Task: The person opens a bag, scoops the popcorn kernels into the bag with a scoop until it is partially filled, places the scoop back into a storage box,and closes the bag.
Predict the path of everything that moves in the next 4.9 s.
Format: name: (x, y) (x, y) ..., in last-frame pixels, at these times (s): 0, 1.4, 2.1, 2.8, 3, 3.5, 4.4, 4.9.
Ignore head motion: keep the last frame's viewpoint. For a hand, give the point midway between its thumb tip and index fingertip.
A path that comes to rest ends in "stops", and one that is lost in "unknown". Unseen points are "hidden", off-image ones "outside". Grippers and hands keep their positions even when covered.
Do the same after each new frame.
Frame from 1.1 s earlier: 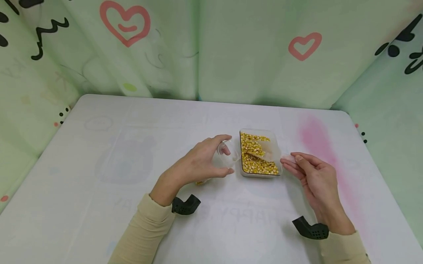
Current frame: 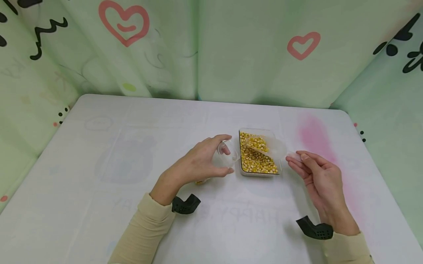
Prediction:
translucent plastic scoop: (272, 147) (265, 143) (257, 147) (257, 149) (257, 149) (257, 149) (256, 150) (260, 150)
right hand: (303, 153) (305, 145) (295, 143) (294, 143) (293, 144) (295, 143) (293, 145) (298, 146)

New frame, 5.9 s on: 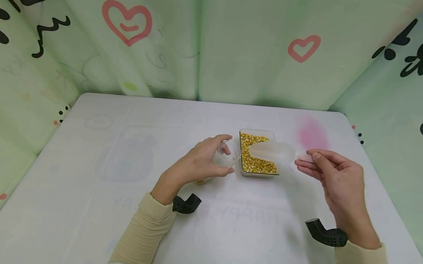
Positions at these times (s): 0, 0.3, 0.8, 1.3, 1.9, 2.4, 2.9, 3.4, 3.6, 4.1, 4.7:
translucent plastic scoop: (276, 152) (276, 155) (273, 156) (277, 146) (276, 146) (276, 144) (274, 145) (271, 145) (270, 145) (267, 148) (266, 149)
right hand: (313, 150) (310, 153) (304, 154) (308, 145) (300, 142) (301, 139) (298, 136) (294, 136) (293, 137) (292, 142) (292, 143)

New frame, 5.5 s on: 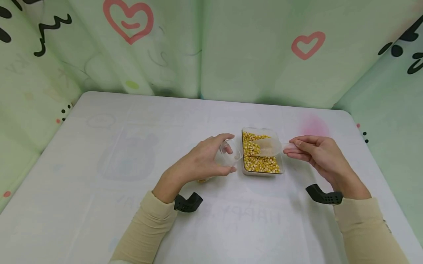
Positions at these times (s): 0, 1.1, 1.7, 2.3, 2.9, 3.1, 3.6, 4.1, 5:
translucent plastic scoop: (268, 147) (270, 142) (271, 140) (272, 139) (276, 136) (275, 136) (269, 136) (262, 141) (258, 144)
right hand: (295, 141) (299, 139) (302, 138) (304, 139) (311, 135) (311, 133) (305, 133) (299, 133) (295, 133)

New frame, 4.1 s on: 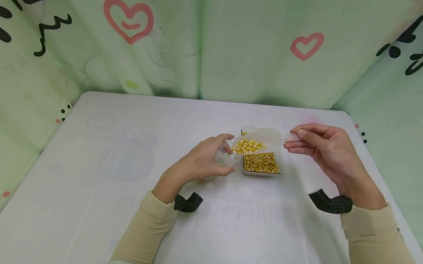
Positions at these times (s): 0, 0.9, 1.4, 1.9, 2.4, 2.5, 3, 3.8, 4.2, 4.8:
translucent plastic scoop: (261, 141) (257, 144) (258, 145) (265, 142) (280, 139) (281, 139) (285, 149) (295, 154) (294, 157) (285, 160)
right hand: (298, 133) (294, 133) (294, 133) (305, 133) (319, 131) (320, 132) (319, 138) (323, 139) (319, 142) (308, 145)

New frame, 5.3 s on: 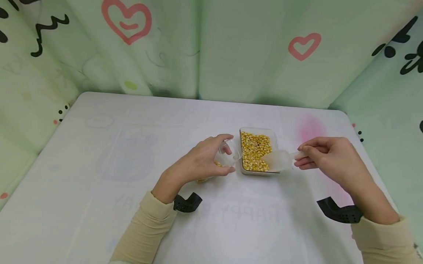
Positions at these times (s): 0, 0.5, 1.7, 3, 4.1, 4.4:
translucent plastic scoop: (279, 161) (274, 161) (269, 161) stops
right hand: (303, 148) (299, 151) (295, 155) (297, 153) stops

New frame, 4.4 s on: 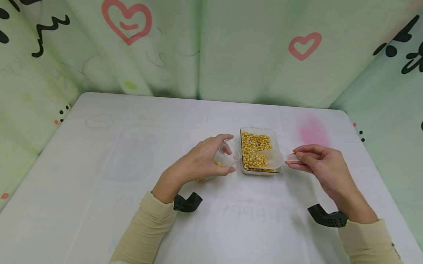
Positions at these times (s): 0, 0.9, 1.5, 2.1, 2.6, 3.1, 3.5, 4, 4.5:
translucent plastic scoop: (270, 159) (272, 157) (274, 156) (273, 155) (275, 148) (268, 143) (262, 142) (258, 144) (258, 145)
right hand: (298, 152) (303, 151) (304, 151) (306, 152) (311, 145) (306, 137) (300, 135) (296, 135) (296, 135)

